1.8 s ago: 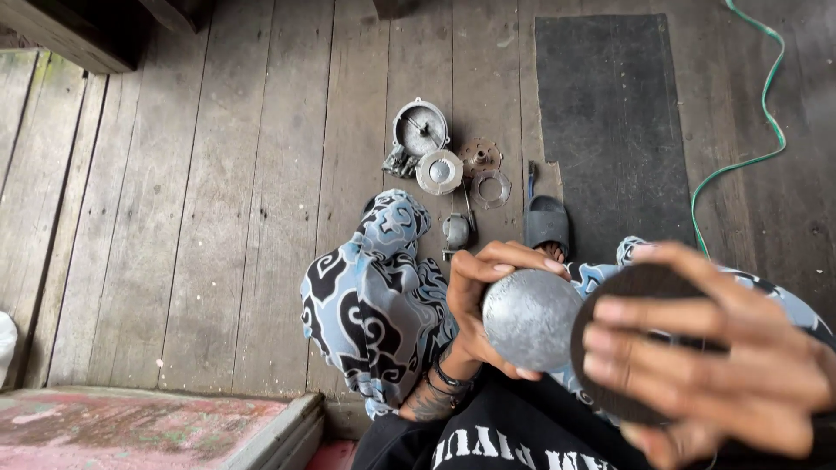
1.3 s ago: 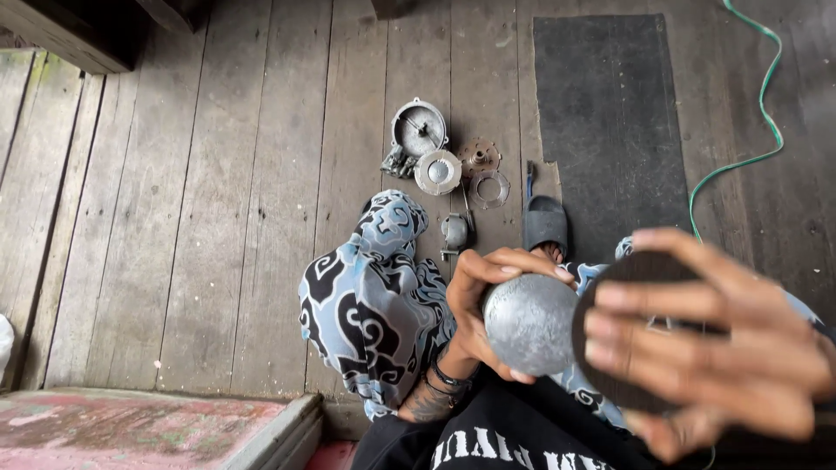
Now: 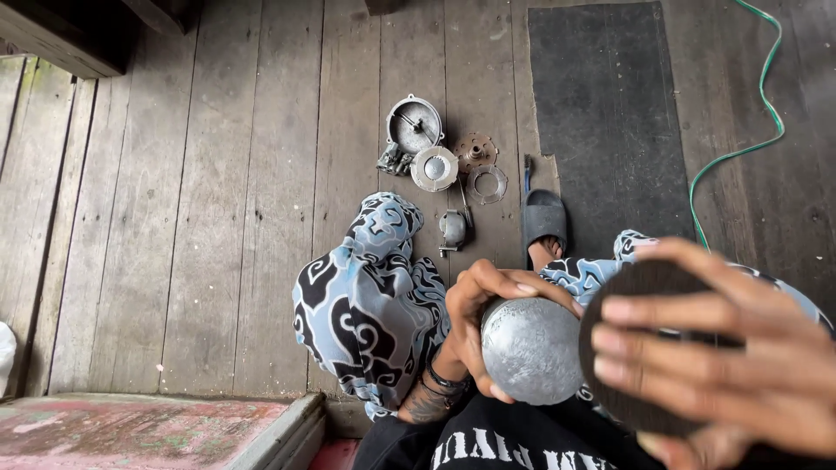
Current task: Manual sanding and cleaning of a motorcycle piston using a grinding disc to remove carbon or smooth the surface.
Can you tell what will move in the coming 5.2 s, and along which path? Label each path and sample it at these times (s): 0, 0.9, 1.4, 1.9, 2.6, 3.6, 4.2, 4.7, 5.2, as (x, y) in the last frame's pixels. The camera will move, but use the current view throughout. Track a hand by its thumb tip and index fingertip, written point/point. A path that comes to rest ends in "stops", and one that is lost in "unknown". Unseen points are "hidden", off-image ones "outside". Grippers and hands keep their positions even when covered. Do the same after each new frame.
silver motorcycle piston: (533, 350) (542, 356) (537, 324) (545, 323) (613, 281) (665, 304) (661, 348) (716, 363) (698, 338)
dark grinding disc with blue label: (664, 347) (652, 323) (653, 341) (659, 341) (807, 313) outside outside outside outside
left hand: (519, 402)/(525, 296) (534, 396)/(535, 302) (546, 380)/(531, 279) (553, 377)/(536, 276) (623, 331)/(569, 206) (688, 367)/(642, 237) (694, 426)/(648, 272) (735, 442)/(703, 295) (725, 417)/(680, 276)
right hand: (644, 446)/(606, 391) (648, 411)/(599, 347) (639, 421)/(597, 362) (645, 422)/(601, 360) (766, 407)/(739, 322) outside/(790, 384) outside outside/(835, 414) outside/(818, 396)

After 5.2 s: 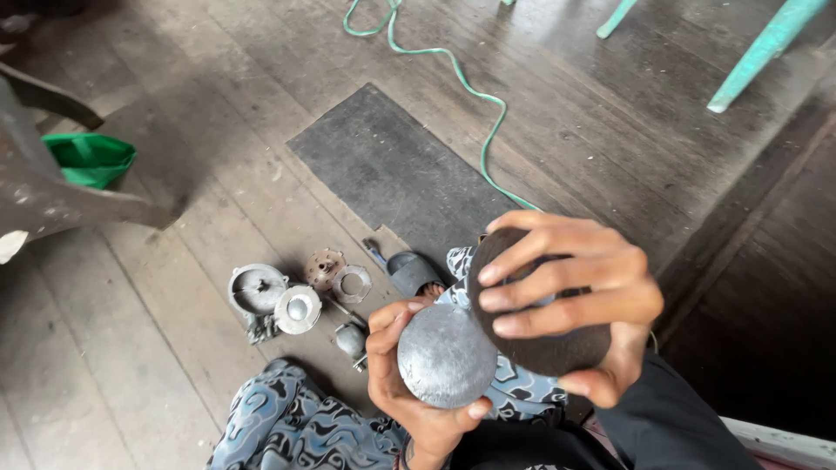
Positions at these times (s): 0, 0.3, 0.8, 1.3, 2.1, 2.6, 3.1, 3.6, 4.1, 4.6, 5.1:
silver motorcycle piston: (447, 355) (452, 347) (440, 359) (479, 361) (482, 356) (471, 366) (488, 384) (471, 371) (469, 371) (465, 380) (477, 380)
dark grinding disc with blue label: (539, 302) (550, 306) (564, 343) (558, 309) (564, 313) (559, 340) (549, 323) (556, 330) (562, 339) (549, 353) (550, 327)
left hand: (491, 403)/(414, 315) (497, 398)/(418, 312) (487, 406)/(401, 319) (525, 402)/(443, 323) (533, 396)/(456, 317) (532, 402)/(456, 333) (547, 403)/(471, 346) (523, 406)/(444, 339) (526, 411)/(448, 341) (540, 402)/(463, 336) (528, 416)/(452, 343)
right hand: (585, 406)/(510, 351) (577, 399)/(519, 344) (601, 425)/(537, 377) (588, 407)/(533, 355) (614, 419)/(529, 358) (602, 417)/(532, 377) (577, 411)/(516, 358) (585, 417)/(521, 368) (597, 420)/(528, 375) (582, 427)/(515, 382) (578, 412)/(519, 362)

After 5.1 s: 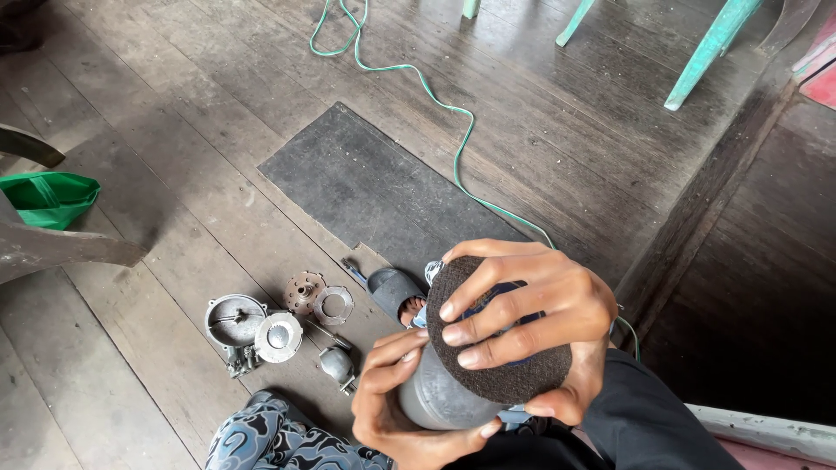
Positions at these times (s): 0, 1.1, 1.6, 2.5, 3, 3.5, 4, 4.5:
silver motorcycle piston: (443, 389) (423, 393) (418, 374) (416, 385) (409, 376) (406, 369) (415, 371) (427, 388)
dark grinding disc with blue label: (500, 329) (486, 344) (489, 342) (487, 346) (478, 337) (485, 334) stops
left hand: (496, 419)/(415, 354) (485, 408)/(390, 364) (467, 401)/(390, 344) (481, 397)/(404, 341) (465, 393)/(390, 347) (453, 391)/(381, 339) (469, 391)/(397, 334) (489, 390)/(423, 336)
right hand: (532, 409)/(473, 366) (527, 418)/(463, 384) (529, 415)/(465, 381) (526, 415)/(463, 384) (508, 409)/(449, 380) (517, 400)/(457, 373) (520, 404)/(458, 377) (521, 404)/(458, 381)

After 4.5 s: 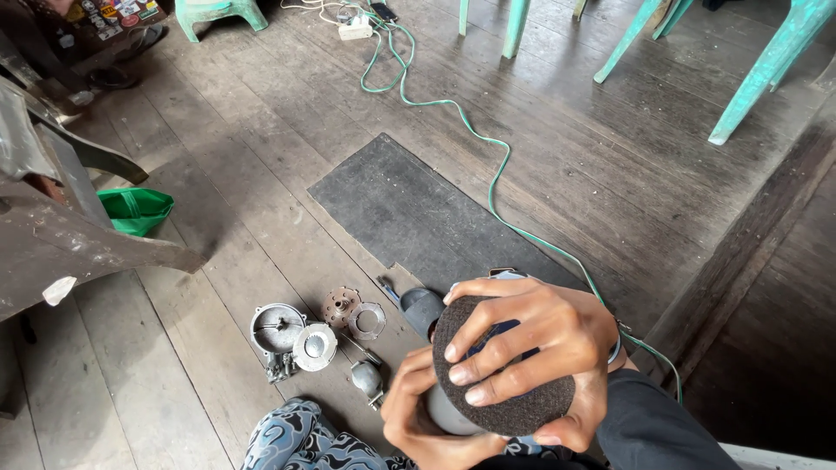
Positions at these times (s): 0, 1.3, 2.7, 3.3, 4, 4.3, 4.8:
silver motorcycle piston: (448, 409) (347, 394) (364, 418) (364, 419) (387, 439) (396, 465) (345, 416)
dark grinding disc with blue label: (504, 364) (395, 363) (359, 351) (341, 355) (384, 357) (376, 409) (380, 354)
left hand: (508, 418)/(447, 359) (423, 387)/(325, 359) (405, 402)/(328, 387) (405, 410)/(325, 396) (435, 442)/(367, 400) outside/(374, 416) (397, 425)/(291, 367)
right hand: (536, 429)/(477, 401) (413, 418)/(361, 394) (581, 394)/(600, 387) (626, 386)/(652, 386) (550, 420)/(468, 417) (443, 435)/(337, 433) (428, 400)/(343, 371)

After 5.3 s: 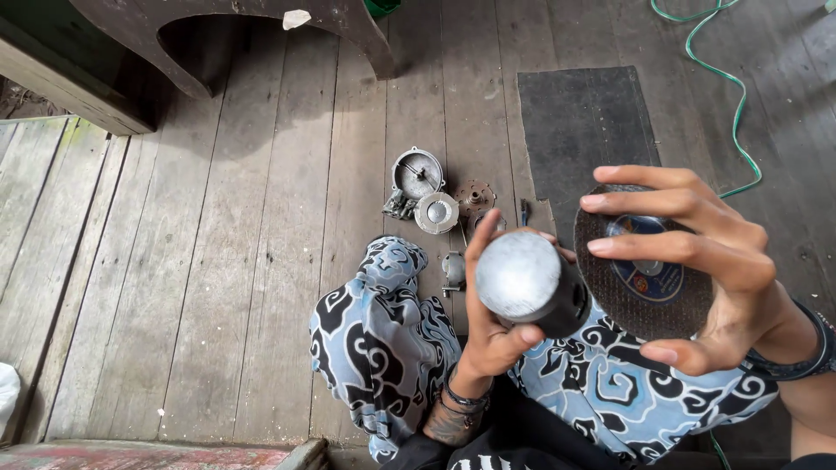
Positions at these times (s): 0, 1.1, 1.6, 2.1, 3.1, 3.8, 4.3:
silver motorcycle piston: (529, 281) (534, 316) (535, 325) (549, 313) (554, 325) (541, 322) (538, 310)
dark grinding disc with blue label: (645, 264) (637, 321) (647, 333) (649, 329) (642, 337) (635, 333) (623, 330)
left hand: (544, 329)/(493, 212) (582, 357)/(528, 268) (586, 355)/(531, 273) (599, 350)/(547, 270) (596, 333)/(567, 282) (589, 328)/(555, 288) (577, 315)/(542, 276)
right hand: (642, 349)/(597, 258) (622, 413)/(576, 346) (627, 409)/(585, 346) (635, 411)/(591, 347) (631, 410)/(590, 345) (619, 414)/(577, 340) (592, 385)/(571, 335)

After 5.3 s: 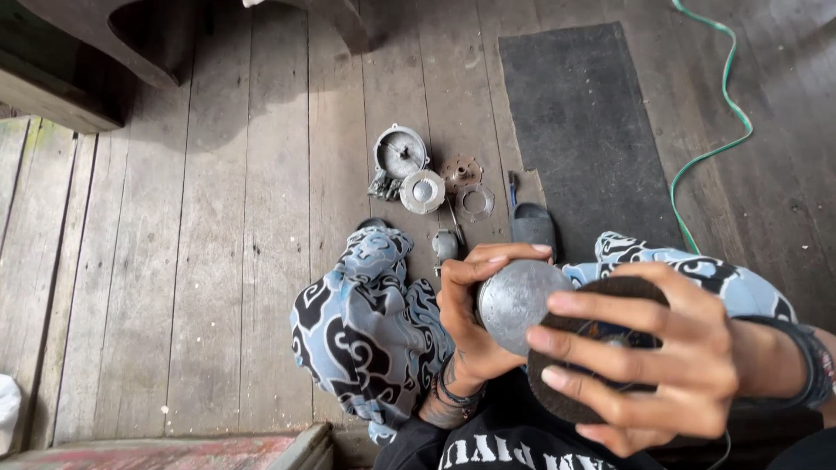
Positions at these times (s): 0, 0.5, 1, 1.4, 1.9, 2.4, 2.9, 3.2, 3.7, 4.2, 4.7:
silver motorcycle piston: (524, 307) (504, 281) (512, 252) (518, 303) (484, 305) (502, 325) (480, 320) (488, 328) (487, 322) (491, 318) (507, 328)
dark grinding disc with blue label: (606, 350) (604, 315) (649, 294) (646, 287) (596, 304) (610, 306) (589, 329) (589, 358) (599, 330) (601, 325) (592, 365)
left hand: (563, 333)/(500, 268) (551, 298)/(479, 247) (472, 277)/(506, 187) (547, 366)/(505, 239) (508, 390)/(453, 262) (538, 389)/(473, 274) (447, 376)/(449, 284) (457, 379)/(453, 287) (447, 376)/(455, 283) (469, 377)/(460, 285) (502, 386)/(483, 296)
right hand: (583, 408)/(560, 362) (572, 371)/(553, 331) (652, 371)/(610, 292) (630, 376)/(604, 292) (578, 376)/(547, 315) (589, 408)/(566, 330) (565, 406)/(539, 345) (564, 425)/(542, 369) (573, 424)/(545, 366) (568, 407)/(549, 354) (564, 420)/(541, 372)

